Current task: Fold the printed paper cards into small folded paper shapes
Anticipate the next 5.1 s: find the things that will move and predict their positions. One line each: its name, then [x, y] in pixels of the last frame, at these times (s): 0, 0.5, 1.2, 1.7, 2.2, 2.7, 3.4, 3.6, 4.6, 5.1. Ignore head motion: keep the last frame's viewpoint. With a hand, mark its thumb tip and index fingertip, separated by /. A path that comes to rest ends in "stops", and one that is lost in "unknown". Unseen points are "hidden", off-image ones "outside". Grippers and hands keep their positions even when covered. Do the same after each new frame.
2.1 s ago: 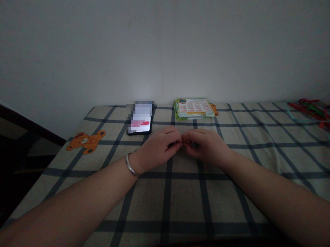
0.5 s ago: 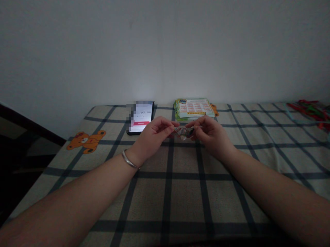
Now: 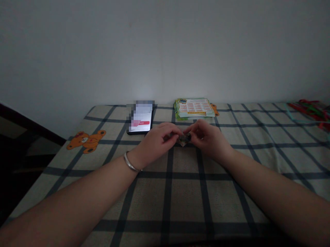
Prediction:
small folded paper shape: [183, 139] [183, 141] [184, 137] [182, 133] [181, 132] [182, 131] [184, 136] [183, 136] [182, 131] [181, 132]
left hand: [177, 136]/[182, 136] [178, 142]/[180, 140] [177, 137]/[176, 136] [177, 138]/[175, 135] [177, 138]/[175, 136] [178, 138]/[179, 140] [180, 143]/[179, 144] [181, 142]/[180, 144] [177, 134]/[171, 133] [177, 134]/[174, 129]
right hand: [190, 136]/[189, 135] [188, 140]/[183, 133] [186, 142]/[193, 138] [187, 142]/[188, 138] [187, 140]/[186, 139] [187, 136]/[184, 131] [186, 136]/[185, 136] [186, 137]/[184, 136] [187, 134]/[191, 135] [185, 134]/[193, 133]

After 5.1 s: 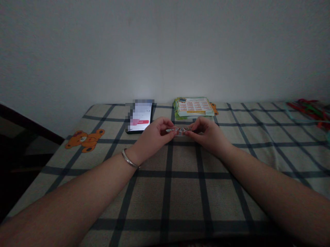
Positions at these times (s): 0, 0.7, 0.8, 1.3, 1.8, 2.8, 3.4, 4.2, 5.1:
small folded paper shape: [180, 131] [181, 136] [181, 137] [180, 138] [181, 136] [182, 135] [184, 133] [175, 105] [161, 109]
left hand: [177, 133]/[173, 127] [180, 139]/[180, 137] [180, 140]/[181, 138] [178, 140]/[179, 141] [177, 138]/[177, 139] [172, 138]/[177, 130] [167, 137]/[169, 137] [171, 146]/[171, 146] [171, 145]/[170, 145]
right hand: [184, 133]/[192, 131] [182, 138]/[182, 139] [182, 138]/[182, 140] [182, 141]/[185, 144] [185, 138]/[188, 142] [187, 142]/[181, 128] [189, 139]/[189, 139] [181, 112]/[180, 111] [184, 119]/[184, 106]

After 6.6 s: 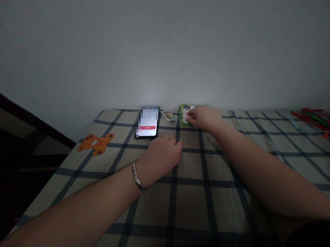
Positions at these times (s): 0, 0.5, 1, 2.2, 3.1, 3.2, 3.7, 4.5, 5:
printed paper card: [196, 113] [196, 113] [196, 113] [196, 138] [192, 143] [192, 143] [196, 149] stops
left hand: [178, 151]/[177, 151] [179, 151]/[177, 152] [179, 151]/[177, 151] [180, 148]/[182, 146] [190, 163]/[188, 160] [190, 158]/[187, 155] [183, 150]/[187, 140] [187, 153]/[185, 153] [187, 153]/[184, 152]
right hand: [187, 118]/[190, 116] [187, 119]/[190, 116] [193, 113]/[189, 107] [205, 143]/[202, 147] [203, 158]/[201, 160] [203, 158]/[200, 160] [208, 164]/[206, 165] [202, 147]/[200, 143] [203, 143]/[203, 140]

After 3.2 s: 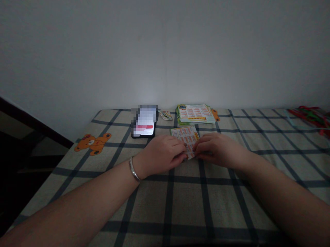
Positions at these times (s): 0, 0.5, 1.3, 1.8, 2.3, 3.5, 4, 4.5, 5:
left hand: [185, 156]/[183, 153] [179, 148]/[183, 139] [183, 151]/[181, 152] [183, 151]/[181, 150] [180, 149]/[181, 147] [179, 144]/[181, 139] [182, 150]/[183, 143] [181, 152]/[183, 140] [182, 153]/[182, 140]
right hand: [198, 156]/[196, 159] [203, 162]/[201, 163] [198, 145]/[196, 141] [199, 141]/[199, 138] [201, 138]/[205, 136] [195, 142]/[195, 142] [195, 138]/[196, 139] [195, 135]/[194, 135] [193, 148]/[193, 142]

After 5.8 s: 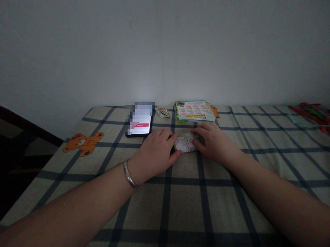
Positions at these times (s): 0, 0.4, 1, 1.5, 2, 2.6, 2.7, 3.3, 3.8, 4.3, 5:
left hand: [180, 151]/[179, 137] [180, 149]/[179, 136] [179, 150]/[179, 137] [180, 151]/[179, 137] [180, 151]/[179, 137] [180, 150]/[180, 137] [180, 150]/[179, 137] [180, 151]/[182, 136] [179, 146]/[180, 130] [178, 138]/[174, 142] [178, 142]/[175, 145]
right hand: [193, 139]/[192, 135] [194, 138]/[194, 133] [194, 135]/[195, 136] [193, 137]/[195, 137] [198, 142]/[198, 138] [201, 140]/[198, 138] [202, 139]/[199, 138] [201, 138]/[201, 140] [200, 138]/[200, 139] [198, 137]/[197, 133] [200, 140]/[199, 140]

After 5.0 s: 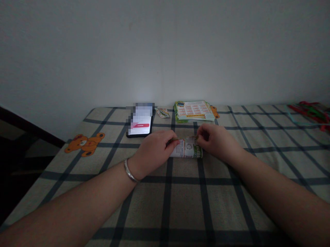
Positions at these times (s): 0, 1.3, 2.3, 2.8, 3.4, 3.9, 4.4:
printed paper card: [186, 148] [185, 144] [186, 142] [182, 138] [184, 149] [183, 156] [181, 153]
left hand: [178, 142]/[175, 145] [176, 136]/[177, 131] [175, 135]/[176, 130] [168, 129]/[170, 127] [178, 142]/[184, 137] [180, 143]/[187, 139] [178, 140]/[184, 136]
right hand: [199, 139]/[199, 139] [193, 138]/[192, 130] [196, 131]/[197, 134] [192, 135]/[191, 129] [192, 138]/[192, 138] [188, 141]/[189, 143] [188, 138]/[191, 140]

